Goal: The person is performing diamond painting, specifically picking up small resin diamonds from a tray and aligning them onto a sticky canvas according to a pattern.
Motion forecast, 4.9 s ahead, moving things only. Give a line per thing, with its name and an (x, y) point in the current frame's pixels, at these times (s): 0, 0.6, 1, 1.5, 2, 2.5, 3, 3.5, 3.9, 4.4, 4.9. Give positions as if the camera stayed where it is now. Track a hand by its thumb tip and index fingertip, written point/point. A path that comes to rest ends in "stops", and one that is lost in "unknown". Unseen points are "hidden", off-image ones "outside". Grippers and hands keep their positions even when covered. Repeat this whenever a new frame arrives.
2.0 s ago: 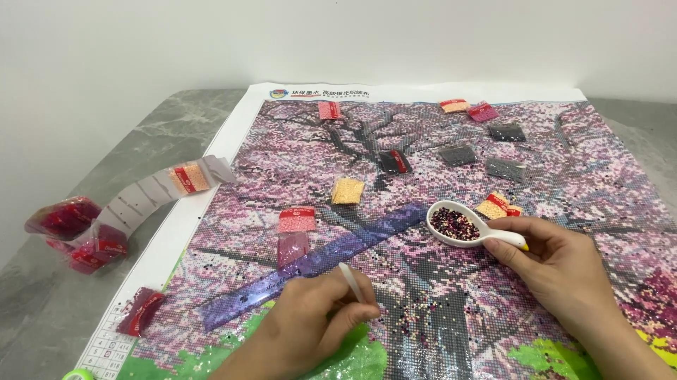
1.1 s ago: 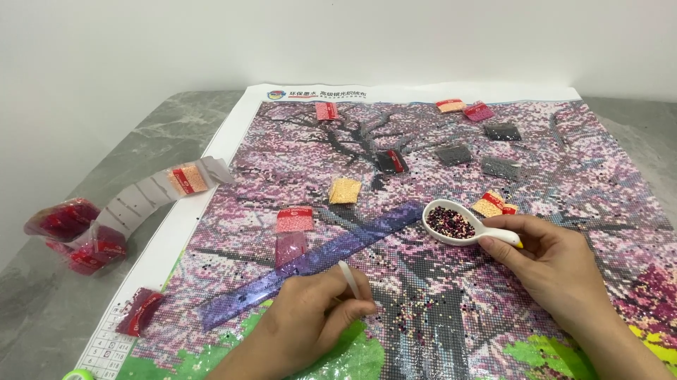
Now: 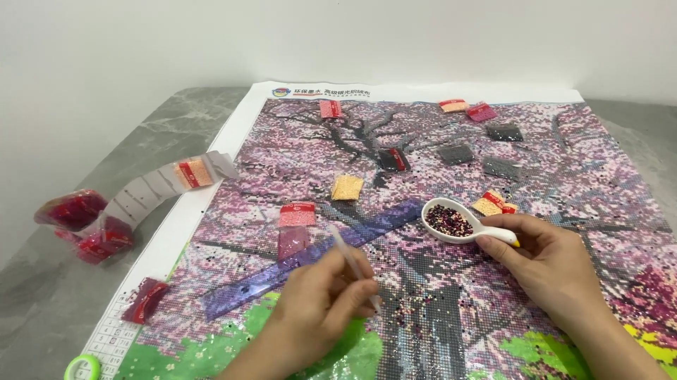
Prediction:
translucent white diamond painting pen: (355, 269) (352, 275) (359, 274) (363, 275) (367, 278) (366, 272) (365, 278) (427, 334) (413, 352) (400, 324) (394, 323)
left hand: (373, 287)/(371, 278) (377, 281)/(371, 286) (374, 292)/(372, 292) (376, 292)/(374, 291) (383, 296)/(376, 297) (379, 292)/(375, 293) (383, 301)/(380, 303) outside/(465, 378) outside (426, 358)/(417, 328) (420, 359)/(412, 333)

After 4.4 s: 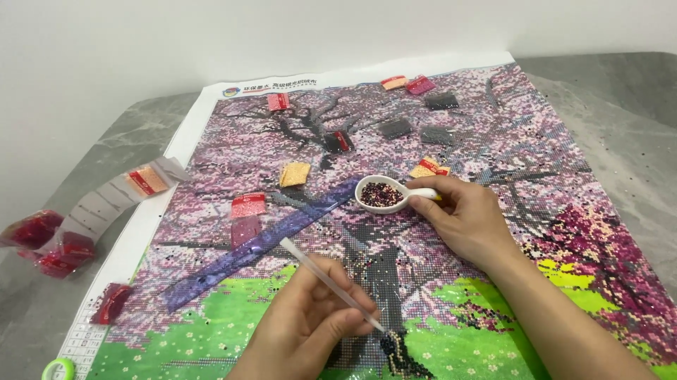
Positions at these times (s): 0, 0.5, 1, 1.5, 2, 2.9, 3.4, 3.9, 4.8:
translucent white diamond painting pen: (334, 287) (330, 287) (354, 310) (355, 318) (346, 315) (365, 343) (377, 350) (329, 317) (277, 316)
left hand: (359, 313)/(350, 288) (354, 315)/(347, 294) (364, 340)/(366, 334) (365, 353)/(359, 349) (356, 347)/(351, 344) outside/(355, 365) outside/(361, 378) (359, 353)/(358, 350) (316, 316)/(320, 320)

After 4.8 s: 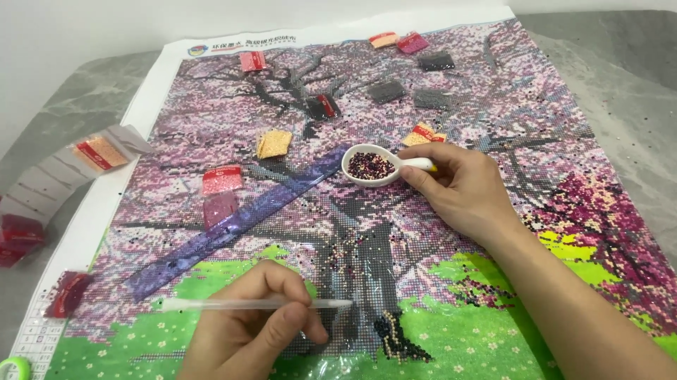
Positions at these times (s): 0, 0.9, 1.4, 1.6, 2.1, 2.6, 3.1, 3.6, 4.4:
translucent white diamond painting pen: (256, 304) (256, 324) (256, 299) (277, 293) (282, 285) (339, 299) (353, 311) (296, 288) (205, 251)
white spoon-shaped tray of diamonds: (378, 166) (372, 164) (371, 164) (371, 164) (374, 164) (374, 165) (373, 165) (370, 164) (362, 165)
left hand: (301, 303)/(306, 306) (289, 343)/(316, 327) (273, 320)/(302, 328) (293, 298)/(312, 309) (336, 307)/(329, 301) (367, 325)/(364, 326) (387, 354)/(378, 348) (354, 339)/(366, 349) (243, 268)/(257, 272)
right hand: (404, 170)/(398, 156) (404, 171)/(399, 158) (404, 171)/(398, 158) (403, 171)/(397, 158) (403, 171)/(398, 158) (404, 171)/(399, 158) (403, 172)/(398, 159) (400, 172)/(395, 157) (463, 131)/(441, 135)

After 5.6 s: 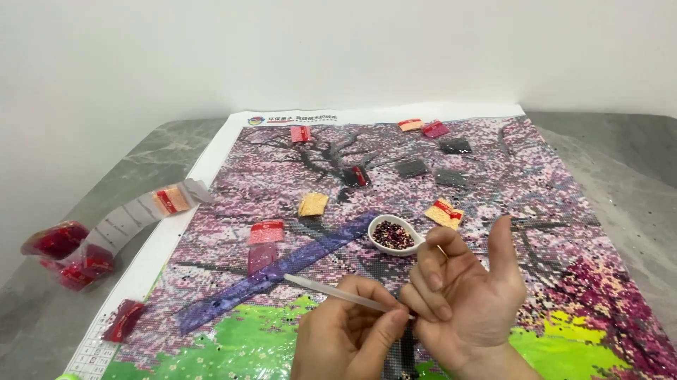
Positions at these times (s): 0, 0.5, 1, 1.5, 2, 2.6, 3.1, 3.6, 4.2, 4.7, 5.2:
translucent white diamond painting pen: (347, 296) (335, 283) (303, 282) (289, 285) (278, 287) (321, 338) (319, 327) (314, 318) (264, 325) (271, 330) (282, 320)
small dark red wax piece: hidden hidden (367, 302) (368, 293) (364, 298) (374, 310) (373, 313) (381, 307) (386, 331) (385, 340) (385, 345)
left hand: (405, 311)/(394, 312) (379, 296)/(372, 291) (351, 292)/(342, 290) (345, 290)/(331, 288) (346, 293)/(331, 297) (366, 317)/(369, 304) (366, 319)/(361, 315) (364, 319)/(359, 315) (352, 335)/(346, 328) (360, 344)/(357, 338) (360, 342)/(354, 332)
right hand: (506, 218)/(430, 240) (487, 227)/(417, 247) (358, 317)/(363, 281) (364, 306)/(362, 279) (363, 304)/(358, 291) (376, 310)/(359, 304) (376, 314)/(361, 306) (385, 308)/(374, 301) (386, 342)/(382, 323) (385, 351)/(381, 335) (382, 360)/(381, 339)

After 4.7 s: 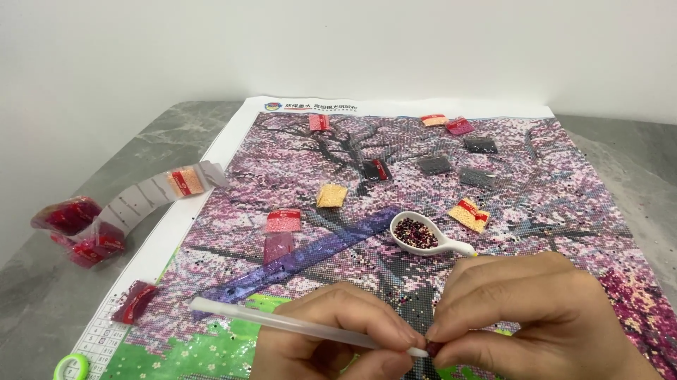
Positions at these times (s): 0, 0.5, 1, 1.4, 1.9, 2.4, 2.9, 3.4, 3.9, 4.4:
translucent white diamond painting pen: (310, 328) (318, 317) (321, 312) (324, 315) (331, 311) (336, 319) (339, 329) (347, 329) (357, 328) (377, 345)
small dark red wax piece: (434, 347) (433, 353) (433, 358) (432, 359) (432, 363) (433, 367) hidden hidden hidden (457, 287)
left hand: (409, 351)/(404, 343) (404, 347)/(397, 335) (400, 350)/(392, 335) (403, 355)/(395, 340) (400, 352)/(395, 336) (404, 362)/(402, 344) outside/(411, 361) outside/(415, 358) (414, 379)/(421, 359) outside
right hand: (436, 360)/(428, 341) (431, 369)/(428, 345) (430, 367)/(431, 348) (427, 367)/(428, 351) (426, 372)/(429, 353) (432, 375)/(432, 357) (436, 373)/(439, 369) (432, 373)/(439, 374) (428, 376)/(440, 372) (463, 289)/(459, 285)

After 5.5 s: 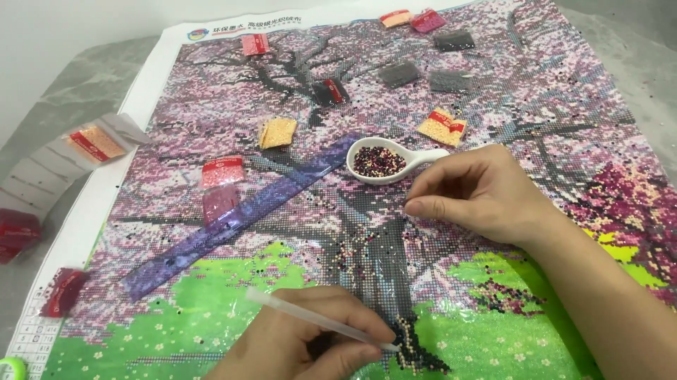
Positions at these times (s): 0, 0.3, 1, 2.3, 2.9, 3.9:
translucent white diamond painting pen: (323, 321) (332, 327) (319, 291) (357, 304) (368, 306) (341, 273)
left hand: (377, 350)/(386, 339) (389, 356)/(397, 345) (377, 320)/(384, 312) (396, 324)/(398, 318) (402, 326)/(401, 318) (380, 317)/(391, 324)

